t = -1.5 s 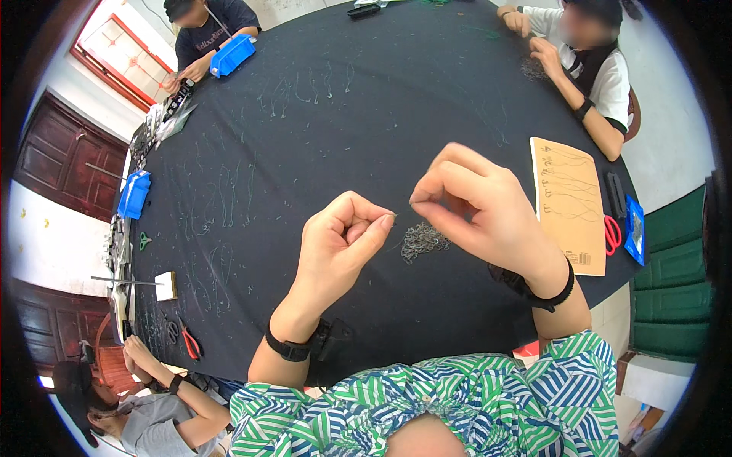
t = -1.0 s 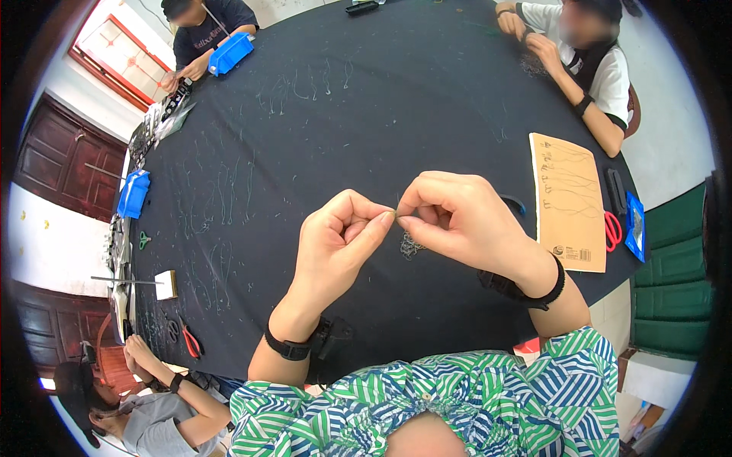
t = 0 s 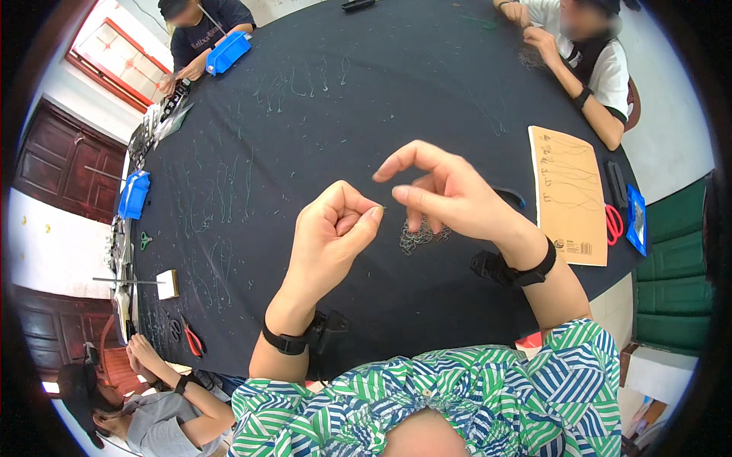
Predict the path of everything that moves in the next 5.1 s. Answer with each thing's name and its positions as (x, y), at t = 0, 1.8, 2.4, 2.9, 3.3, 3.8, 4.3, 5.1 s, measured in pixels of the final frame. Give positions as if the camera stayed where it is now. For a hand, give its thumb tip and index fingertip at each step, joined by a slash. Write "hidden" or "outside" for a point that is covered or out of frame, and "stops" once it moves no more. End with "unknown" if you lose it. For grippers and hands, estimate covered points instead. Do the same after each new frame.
left hand: (378, 211)/(367, 217) (368, 214)/(363, 217) (371, 214)/(361, 217) (371, 211)/(365, 213) (363, 202)/(361, 203) (370, 209)/(368, 209) (370, 206)/(366, 204) (367, 203)/(366, 202)
right hand: (398, 193)/(386, 178) (381, 212)/(389, 213) (396, 209)/(394, 198) (379, 205)/(385, 208) (384, 223)/(391, 216) (387, 196)/(389, 198) (391, 208)/(393, 199) (393, 214)/(394, 209)

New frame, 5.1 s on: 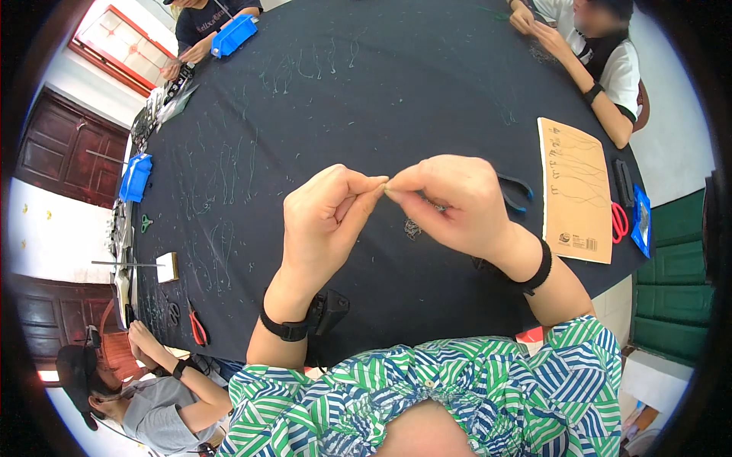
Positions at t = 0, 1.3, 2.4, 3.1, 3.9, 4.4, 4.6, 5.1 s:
green fishing line with small hook: (387, 183) (397, 183) (394, 184) (345, 155) (349, 162) (351, 165) (344, 163) (356, 166)
black and blue needle-nose pliers: (510, 189) (510, 189) (510, 189) (510, 189) (510, 189) (510, 189) (503, 184) (490, 177)
left hand: (374, 185)/(374, 184) (388, 191)/(377, 192) (384, 190)/(377, 189) (331, 158)/(335, 155) (334, 163)/(339, 160) (339, 165)/(341, 164) (335, 163)/(338, 164) (345, 166)/(347, 168)
right hand: (401, 197)/(402, 191) (403, 171)/(403, 171) (394, 174)/(394, 175) (382, 233)/(386, 229) (387, 214)/(399, 206) (400, 205)/(428, 203) (453, 180)/(474, 175) (498, 201)/(510, 184)

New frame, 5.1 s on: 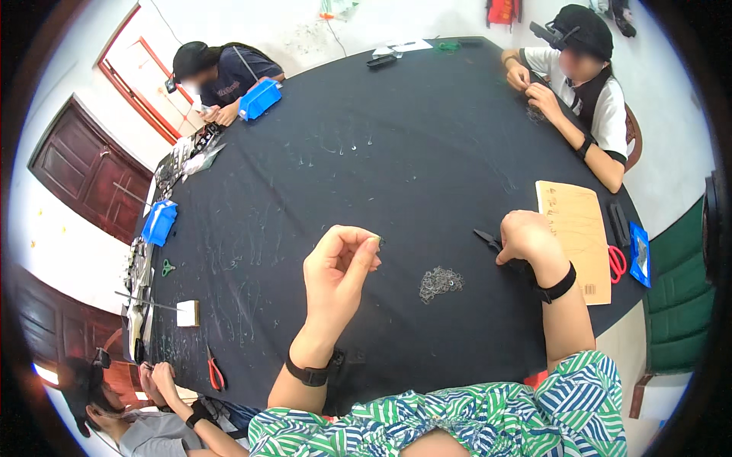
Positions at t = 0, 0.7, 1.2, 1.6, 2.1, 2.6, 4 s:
green fishing line with small hook: (380, 240) (387, 241) (387, 242) (387, 242) (386, 240) (391, 225) (373, 234)
black and blue needle-nose pliers: (493, 242) (461, 214) (444, 246) (440, 247) (437, 247) (462, 217) (494, 224)
left hand: (371, 240)/(372, 242) (379, 243)/(379, 242) (380, 242)/(379, 242) (380, 243)/(379, 244) (379, 245)/(378, 246) (372, 240)/(370, 245) (357, 237)/(356, 239)
right hand: (502, 262)/(512, 246) (469, 226)/(479, 220) (464, 267)/(478, 251) (457, 269)/(470, 254) (453, 267)/(465, 253) (473, 239)/(486, 225) (503, 234)/(507, 225)

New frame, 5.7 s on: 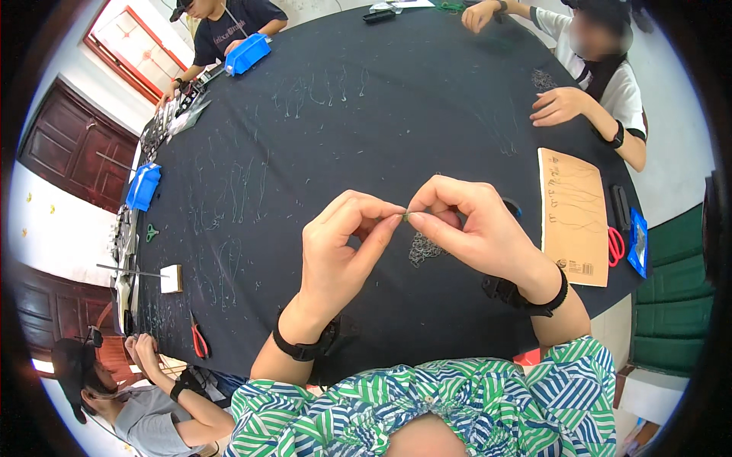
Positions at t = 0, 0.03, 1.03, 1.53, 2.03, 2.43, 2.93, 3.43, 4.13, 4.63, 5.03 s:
green fishing line with small hook: (406, 215) (406, 215) (403, 214) (404, 215) (425, 193) (454, 172) (472, 190) (484, 168) (485, 178) (407, 192) (410, 194)
left hand: (390, 218)/(394, 211) (389, 219)/(393, 211) (392, 220)/(388, 221) (393, 220)/(389, 221) (393, 210)/(387, 213) (412, 196)/(412, 201) (431, 209)/(429, 213) (437, 202)/(439, 203) (437, 215)/(438, 220) (393, 199)/(395, 192) (392, 201)/(394, 194)
right hand: (419, 221)/(423, 218) (418, 221)/(423, 219) (420, 219)/(422, 213) (421, 220)/(422, 214) (462, 184)/(469, 179) (499, 146)/(500, 157) (522, 169)/(520, 176) (541, 135)/(527, 154) (535, 135)/(524, 150) (426, 209)/(417, 161) (417, 204)/(421, 189)

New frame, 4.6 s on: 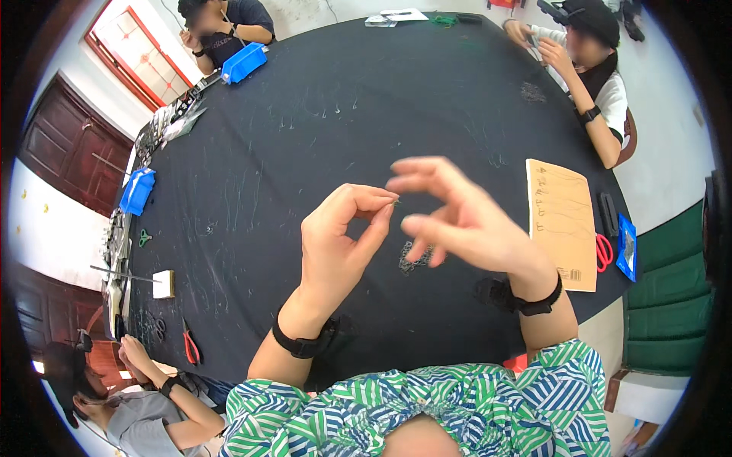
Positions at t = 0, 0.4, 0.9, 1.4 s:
left hand: (384, 209)/(386, 202) (383, 211)/(385, 204) (391, 211)/(392, 202) (384, 205)/(382, 182)
right hand: (416, 218)/(408, 173) (407, 214)/(411, 200) (412, 209)/(419, 207) (412, 208)/(418, 209)

